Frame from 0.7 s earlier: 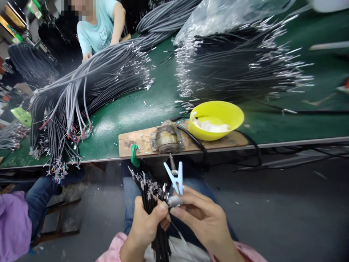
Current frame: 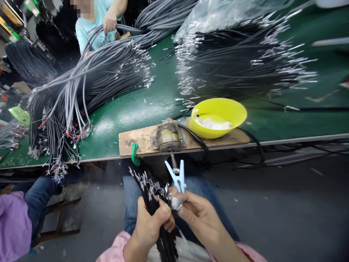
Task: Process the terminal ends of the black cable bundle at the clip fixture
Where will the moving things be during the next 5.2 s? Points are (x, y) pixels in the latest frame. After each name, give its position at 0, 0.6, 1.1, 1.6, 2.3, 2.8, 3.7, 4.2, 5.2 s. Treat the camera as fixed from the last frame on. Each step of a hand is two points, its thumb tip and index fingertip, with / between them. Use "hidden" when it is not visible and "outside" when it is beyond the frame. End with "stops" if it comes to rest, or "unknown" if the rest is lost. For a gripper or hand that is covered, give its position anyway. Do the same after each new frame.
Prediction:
black cable bundle: (156, 213) (155, 213) (154, 216) (154, 216) (154, 214) (152, 214) (156, 216) (146, 199) (148, 218)
left hand: (167, 199)/(162, 211) (163, 201)/(161, 212) (176, 211)/(171, 218) (169, 208)/(168, 218) (165, 202)/(164, 212) (178, 217)/(174, 221) (180, 210)/(176, 219) (178, 204)/(170, 205) (163, 201)/(163, 200)
right hand: (178, 206)/(171, 209) (177, 197)/(175, 200) (181, 205)/(181, 216) (174, 205)/(170, 202) (179, 199)/(175, 196) (178, 198)/(174, 201) (185, 206)/(182, 210) (176, 163)/(164, 167) (174, 207)/(170, 209)

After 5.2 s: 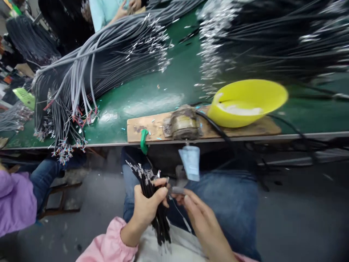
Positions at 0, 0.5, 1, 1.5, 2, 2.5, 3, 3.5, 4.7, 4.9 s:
black cable bundle: (153, 202) (157, 199) (160, 194) (158, 196) (162, 208) (166, 210) (172, 201) (170, 197) (165, 187) (166, 187)
left hand: (170, 187)/(169, 186) (158, 184)/(159, 181) (164, 182)/(165, 180) (180, 203)/(175, 210) (189, 231)/(185, 223) (181, 201)/(180, 208) (184, 186)/(181, 197) (185, 185)/(182, 198) (192, 183)/(186, 185) (194, 182)/(189, 185)
right hand: (180, 194)/(175, 196) (171, 196)/(168, 199) (172, 194)/(169, 192) (169, 192)/(169, 195) (190, 213)/(189, 227) (187, 198)/(189, 210) (192, 184)/(188, 196) (189, 180)/(189, 189) (199, 146)/(176, 152) (200, 146)/(176, 153)

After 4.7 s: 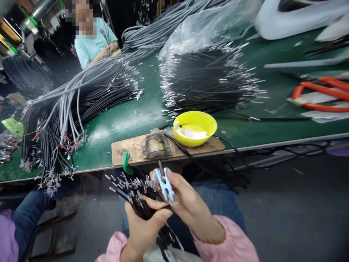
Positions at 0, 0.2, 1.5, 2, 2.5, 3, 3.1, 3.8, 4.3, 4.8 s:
black cable bundle: (148, 213) (148, 213) (155, 232) (159, 238) (158, 236) (156, 235) (157, 234) (148, 225) (148, 223) (151, 225)
left hand: (169, 205)/(167, 207) (170, 204)/(169, 207) (174, 226)/(167, 226) (179, 232)/(173, 236) (171, 224)/(176, 244) (170, 220)/(165, 231) (167, 216)/(163, 228) (165, 212)/(167, 224) (164, 211)/(164, 218) (166, 209)/(168, 226)
right hand: (165, 170)/(152, 176) (167, 170)/(153, 176) (170, 208)/(170, 225) (171, 212)/(175, 233) (174, 210)/(174, 232) (172, 209)/(178, 229) (172, 210)/(172, 224) (171, 204)/(168, 212) (174, 203)/(173, 212) (173, 203)/(172, 207)

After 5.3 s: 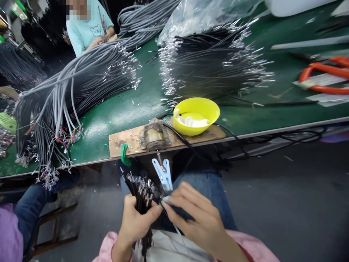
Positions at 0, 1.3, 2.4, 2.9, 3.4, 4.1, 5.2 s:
black cable bundle: (143, 213) (149, 217) (148, 215) (147, 215) (145, 213) (148, 227) (145, 212)
left hand: (163, 206)/(159, 216) (161, 202)/(162, 212) (158, 199)/(160, 208) (160, 199)/(162, 211) (162, 202)/(160, 208) (171, 215)/(164, 225) (168, 208)/(160, 209)
right hand: (166, 199)/(167, 210) (167, 197)/(167, 208) (166, 195)/(166, 202) (169, 195)/(168, 202) (162, 200)/(161, 198) (182, 202)/(180, 205) (171, 200)/(168, 185)

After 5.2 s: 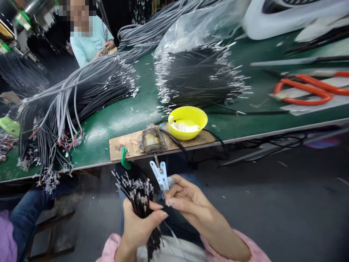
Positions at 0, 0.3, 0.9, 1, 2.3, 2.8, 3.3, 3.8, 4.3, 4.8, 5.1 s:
black cable bundle: (145, 213) (137, 208) (139, 203) (139, 203) (149, 217) (146, 219) (147, 218) (149, 219) (151, 219) (148, 220) (150, 223)
left hand: (166, 209)/(159, 210) (159, 204)/(156, 206) (163, 198)/(161, 200) (161, 197)/(161, 199) (163, 215)/(165, 214) (159, 210)/(157, 216) (158, 212)/(154, 215) (161, 210)/(157, 220) (159, 202)/(157, 218) (154, 202)/(157, 218) (161, 210)/(163, 222)
right hand: (168, 199)/(166, 186) (161, 166)/(150, 172) (159, 162)/(153, 173) (160, 162)/(151, 170) (162, 193)/(163, 203) (158, 196)/(157, 201) (158, 196)/(158, 198) (161, 191)/(163, 195) (162, 192)/(166, 206) (159, 201)/(161, 195) (161, 198)/(166, 201)

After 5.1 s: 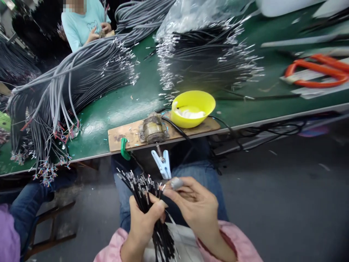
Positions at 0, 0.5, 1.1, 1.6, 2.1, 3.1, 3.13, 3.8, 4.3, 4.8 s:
black cable bundle: (151, 211) (144, 205) (144, 206) (141, 204) (143, 202) (144, 205) stops
left hand: (162, 199)/(164, 210) (164, 198)/(160, 203) (165, 197)/(158, 203) (155, 191)/(154, 204) (157, 190)/(155, 199) (161, 191)/(160, 202) (160, 191)/(160, 202) (151, 188)/(153, 199) (157, 188)/(152, 208) (156, 192)/(154, 207)
right hand: (163, 187)/(168, 190) (173, 181)/(181, 179) (164, 182)/(167, 180) (160, 184)/(158, 193) (161, 179)/(164, 193) (158, 185)/(157, 193) (159, 184)/(158, 194) (157, 187)/(159, 201) (160, 189)/(156, 196) (158, 190)/(157, 190)

